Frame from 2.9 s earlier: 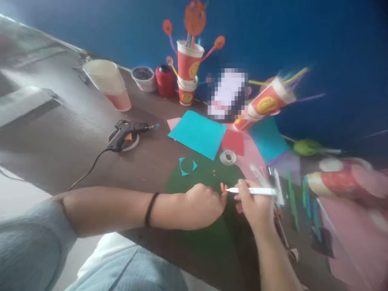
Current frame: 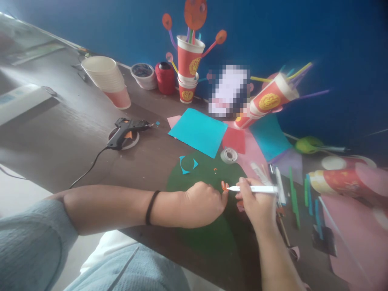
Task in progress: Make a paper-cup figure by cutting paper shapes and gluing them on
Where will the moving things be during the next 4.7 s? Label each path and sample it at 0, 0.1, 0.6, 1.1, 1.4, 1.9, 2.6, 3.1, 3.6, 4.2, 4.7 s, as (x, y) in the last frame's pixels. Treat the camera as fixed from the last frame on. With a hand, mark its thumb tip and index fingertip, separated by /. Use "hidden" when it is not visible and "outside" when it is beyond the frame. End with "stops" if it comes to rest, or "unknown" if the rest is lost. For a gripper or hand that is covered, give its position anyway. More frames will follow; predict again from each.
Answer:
white marker pen: (253, 189) (253, 188) (252, 190) (255, 189) (258, 189) (262, 190) (248, 188) (256, 185) (252, 184) stops
right hand: (241, 178)/(237, 186) (241, 178)/(237, 186) (238, 179)/(235, 186) (243, 177)/(239, 184) (245, 177)/(240, 183) (248, 177)/(247, 171) (238, 178)/(236, 172) (245, 178)/(237, 183) (240, 177)/(235, 182) (240, 178)/(234, 185) (240, 177)/(235, 182)

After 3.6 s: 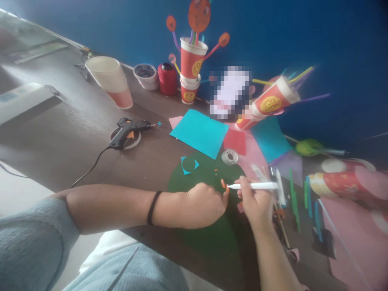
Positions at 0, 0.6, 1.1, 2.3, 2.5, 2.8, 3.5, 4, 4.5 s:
white marker pen: (253, 186) (253, 186) (253, 186) (252, 187) (250, 186) (257, 188) (251, 179) (253, 175) (248, 177)
left hand: (216, 204)/(226, 192) (216, 204)/(227, 192) (216, 204)/(227, 192) (216, 204)/(227, 191) (216, 204)/(227, 190) (216, 202)/(226, 192) (216, 195)/(227, 192) (224, 195)/(224, 185) (235, 194)/(231, 194)
right hand: (241, 178)/(236, 183) (241, 179)/(234, 186) (241, 179)/(236, 183) (239, 179)/(234, 181) (237, 180)/(233, 181) (245, 179)/(238, 181) (257, 175)/(246, 183) (271, 176)/(255, 184) (271, 182)/(253, 188)

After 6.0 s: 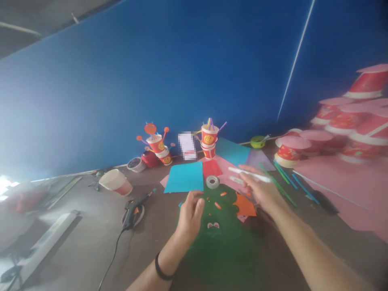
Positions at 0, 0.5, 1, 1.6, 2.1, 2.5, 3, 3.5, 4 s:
white marker pen: (250, 175) (230, 162) stops
white glue stick: (236, 180) (236, 180) (236, 180) (236, 180) (242, 182) (236, 183) (220, 203) (241, 181) (234, 186)
left hand: (202, 199)/(204, 196) (204, 205)/(206, 202) (202, 208)/(207, 206) (206, 207)/(211, 201) (204, 208)/(211, 204) (205, 207)/(210, 198) (216, 214)/(216, 208) (206, 203)/(205, 203) (209, 210)/(212, 201)
right hand: (240, 172)/(238, 170) (237, 180)/(236, 180) (224, 203)/(221, 204) (221, 205)/(222, 210) (244, 187)/(245, 180) (238, 187)/(239, 183) (220, 204)/(219, 200) (239, 181)/(237, 177) (230, 189)/(228, 181)

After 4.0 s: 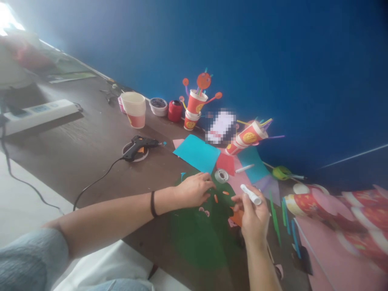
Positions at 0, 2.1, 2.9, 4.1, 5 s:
white glue stick: (251, 195) (259, 198) (263, 199) (265, 198) (245, 196)
right hand: (245, 194)/(245, 186) (262, 193)/(253, 190) (265, 193)/(257, 190) (268, 192)/(257, 189) (240, 195)/(240, 187)

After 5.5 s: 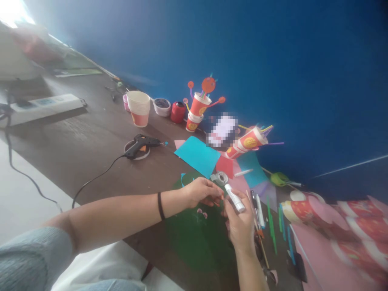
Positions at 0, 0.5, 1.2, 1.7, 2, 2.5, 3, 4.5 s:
white glue stick: (235, 199) (234, 199) (243, 202) (235, 202) (235, 201) (233, 201) (235, 201) (236, 204)
small orange paper oval: (222, 198) (221, 199) (219, 190) (219, 192) stops
right hand: (226, 199)/(231, 193) (226, 199)/(230, 192) (240, 203)/(238, 196) (232, 203)/(231, 195) (232, 202)/(230, 195) (230, 202)/(228, 195) (231, 202)/(229, 196) (233, 205)/(232, 197)

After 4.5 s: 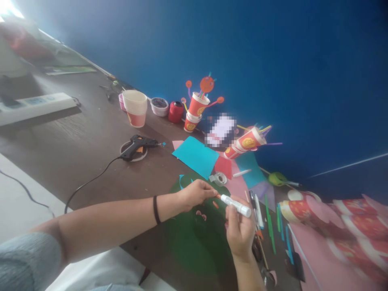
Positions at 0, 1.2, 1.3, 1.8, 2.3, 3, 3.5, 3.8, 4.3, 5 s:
white glue stick: (235, 205) (231, 196) (245, 189) stops
small orange paper oval: (219, 196) (214, 180) (214, 182) (215, 184) (214, 187) (215, 194) (216, 194) (217, 195) (217, 193) (215, 190)
green paper cutout with pink eyes: (200, 217) (200, 217) (200, 217) (200, 217) (200, 215) (219, 204) (219, 203) (220, 203) (220, 202) (219, 198)
left hand: (221, 192)/(222, 199) (216, 179)/(216, 184) (215, 179)/(215, 184) (216, 181)/(214, 186) (217, 184)/(214, 189) (220, 191)/(214, 197) (220, 192)/(215, 198) (221, 192)/(215, 197) (223, 191)/(216, 197) (220, 197)/(214, 194)
right hand: (233, 208)/(231, 199) (222, 203)/(225, 201) (206, 214)/(214, 207) (199, 228)/(203, 216) (207, 220)/(203, 204) (224, 198)/(219, 200) (225, 197)/(219, 200) (225, 197)/(219, 201) (225, 197)/(220, 201) (223, 198)/(220, 202)

